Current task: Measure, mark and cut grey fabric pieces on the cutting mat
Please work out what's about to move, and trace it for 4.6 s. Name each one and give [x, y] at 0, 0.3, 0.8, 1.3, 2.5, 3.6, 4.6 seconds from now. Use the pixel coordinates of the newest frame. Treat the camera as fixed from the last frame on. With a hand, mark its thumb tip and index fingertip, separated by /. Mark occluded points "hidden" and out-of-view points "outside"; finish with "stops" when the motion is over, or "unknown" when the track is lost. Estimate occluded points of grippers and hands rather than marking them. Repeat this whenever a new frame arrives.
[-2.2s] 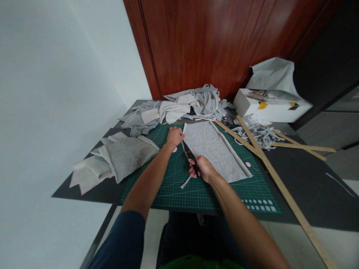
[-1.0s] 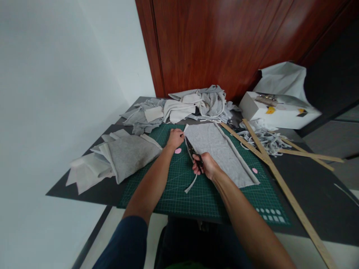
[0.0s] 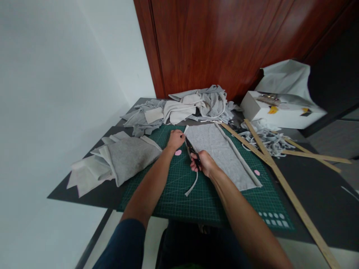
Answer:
black scissors: [192, 150] [191, 149] [209, 153] [222, 150] [210, 176] [206, 168] [203, 164]
grey fabric panel: [220, 154] [219, 153] [219, 151] [225, 156] [234, 167] stops
thin grey fabric strip: [196, 179] [195, 175] [193, 164] stops
left hand: [184, 135]/[186, 137] [186, 131]/[184, 133] [182, 131]/[186, 131] [187, 137]/[189, 139] [189, 145]/[191, 142] stops
right hand: [191, 155]/[191, 158] [191, 155]/[191, 158] [205, 157]/[206, 160] [221, 165]/[223, 164] [209, 177]/[209, 186] [205, 173]/[205, 181] [202, 170]/[203, 176]

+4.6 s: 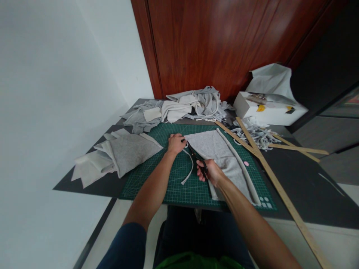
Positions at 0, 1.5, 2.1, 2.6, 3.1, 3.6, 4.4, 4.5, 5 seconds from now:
black scissors: [197, 156] [192, 151] [191, 150] [193, 149] [205, 153] [212, 149] [209, 144] stops
grey fabric panel: [223, 158] [223, 157] [223, 157] [224, 157] [233, 159] stops
thin grey fabric strip: [192, 160] [192, 161] [191, 161] [192, 160] [191, 160] [195, 160] [203, 161] [207, 161] [225, 147]
left hand: [185, 141]/[186, 139] [184, 141]/[186, 139] [184, 141]/[186, 139] [184, 141]/[186, 139] [191, 155]/[187, 147] [191, 161]/[191, 159] [204, 151]/[205, 153] [209, 150]/[209, 151] [216, 148]/[219, 148]
right hand: [196, 162]/[197, 167] [193, 157]/[193, 161] [192, 153]/[192, 158] [193, 152]/[193, 156] [201, 156]/[203, 162] [217, 159]/[217, 157] [202, 156]/[201, 149] [207, 154]/[206, 150] [225, 144]/[225, 149]

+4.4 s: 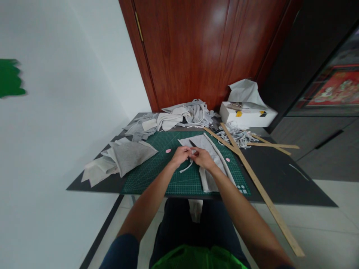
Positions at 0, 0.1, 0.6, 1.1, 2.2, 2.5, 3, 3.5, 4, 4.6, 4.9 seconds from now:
black scissors: [194, 146] [194, 146] [194, 146] [194, 146] [200, 150] [205, 149] [205, 150] [206, 148] [198, 147] [201, 150] [200, 146]
grey fabric panel: [211, 155] [211, 155] [211, 155] [211, 155] [203, 148] [202, 153] [197, 154] [196, 150] [193, 150] [191, 151] [187, 150]
thin grey fabric strip: [191, 160] [194, 159] [209, 148] [216, 144] hidden hidden hidden hidden hidden hidden hidden
left hand: [191, 152]/[192, 153] [195, 150]/[194, 151] [202, 149]/[205, 149] [199, 152]/[206, 150] [197, 151]/[199, 145] [198, 155]/[198, 146] [197, 154]/[196, 154] [201, 157]/[194, 146] [195, 156]/[197, 149] [196, 154]/[192, 147] [197, 151]/[198, 150]
right hand: [189, 156]/[189, 150] [193, 154]/[193, 151] [209, 145]/[209, 149] [215, 144]/[217, 138] [200, 154]/[204, 155] [204, 153]/[209, 154] [204, 151]/[209, 155] [204, 152]/[209, 154] [195, 149]/[198, 153] [199, 152]/[203, 157] [199, 148]/[201, 153]

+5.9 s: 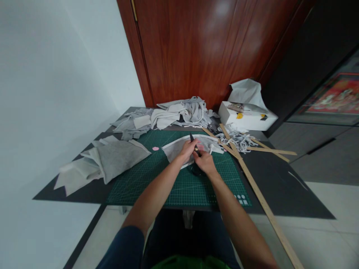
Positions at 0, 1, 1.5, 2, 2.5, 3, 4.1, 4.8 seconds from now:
black scissors: [197, 151] [189, 156] [191, 163] [196, 163] [196, 158] [203, 157] [192, 159] [197, 179]
left hand: [197, 138]/[200, 143] [188, 144]/[190, 146] [181, 165]/[181, 166] [185, 177]/[186, 168] [182, 167]/[188, 170] [190, 162]/[192, 152] [182, 163]/[182, 165] [177, 164]/[181, 164]
right hand: [194, 152]/[194, 155] [193, 172]/[191, 167] [185, 171]/[190, 174] [191, 166]/[192, 170] [192, 164]/[192, 166] [200, 159]/[200, 161] [191, 160]/[191, 166] [196, 181]/[199, 189]

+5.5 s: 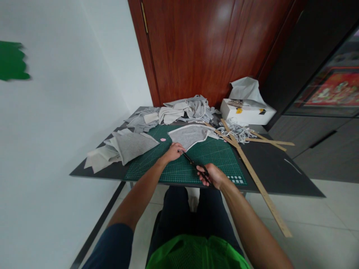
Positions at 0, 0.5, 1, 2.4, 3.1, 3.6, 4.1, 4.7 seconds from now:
black scissors: [195, 165] [194, 164] [193, 166] [193, 163] [192, 162] [192, 161] [191, 160] [189, 158]
left hand: [180, 152]/[186, 152] [180, 153]/[186, 152] [180, 154]/[186, 153] [180, 155]/[186, 153] [181, 153]/[180, 151] [179, 151]/[179, 152] stops
right hand: [196, 167]/[198, 174] [195, 167]/[196, 174] [193, 168]/[195, 175] [194, 167]/[195, 171] [195, 168]/[196, 172] [194, 167]/[195, 172] [193, 165]/[195, 170] [191, 163]/[192, 167]

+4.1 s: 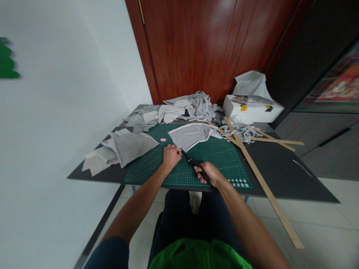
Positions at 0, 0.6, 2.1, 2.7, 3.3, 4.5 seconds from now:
black scissors: [193, 162] [190, 160] [185, 153] [184, 153] [182, 151] [179, 148]
right hand: [195, 168]/[197, 173] [192, 165]/[194, 170] [187, 159]/[188, 162] [185, 157]/[187, 159] [184, 154]/[185, 156] [181, 151]/[181, 153]

